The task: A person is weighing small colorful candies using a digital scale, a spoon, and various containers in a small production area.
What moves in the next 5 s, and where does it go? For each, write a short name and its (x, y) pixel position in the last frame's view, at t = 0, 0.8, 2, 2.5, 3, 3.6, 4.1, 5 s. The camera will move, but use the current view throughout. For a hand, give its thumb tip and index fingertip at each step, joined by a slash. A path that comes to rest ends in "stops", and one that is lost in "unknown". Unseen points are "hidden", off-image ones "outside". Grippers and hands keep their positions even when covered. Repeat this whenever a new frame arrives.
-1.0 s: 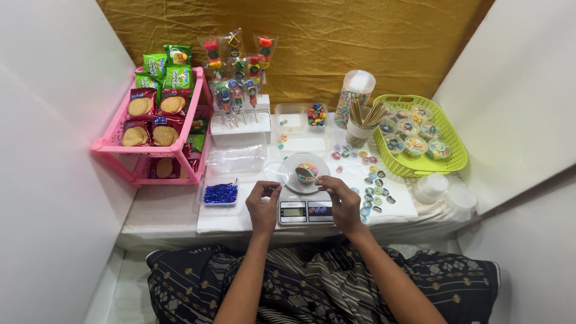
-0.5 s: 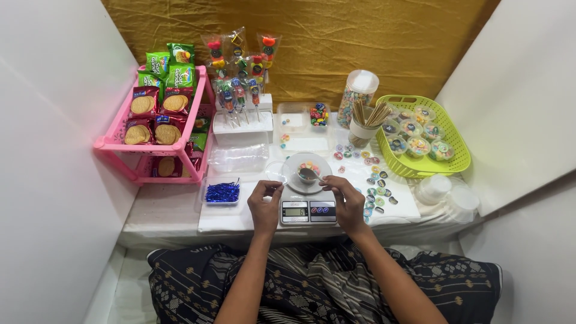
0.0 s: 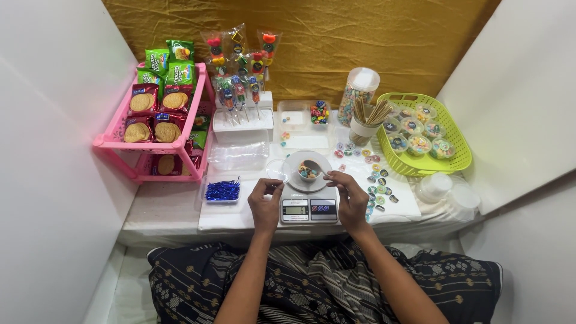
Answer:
metal spoon: (319, 170) (324, 168) (314, 131) (295, 132) (298, 142) (298, 140) (323, 146) (315, 169)
spoonful of pastel candies: (284, 138) (284, 138) (284, 138) (284, 138) (284, 149) (287, 144) (309, 150) hidden
right hand: (340, 181)/(327, 177) (345, 180)/(332, 175) (330, 129)/(318, 126) (314, 125)/(302, 127) (317, 129)/(306, 133) (321, 127)/(309, 131) (351, 136)/(338, 138) (328, 176)/(318, 170)

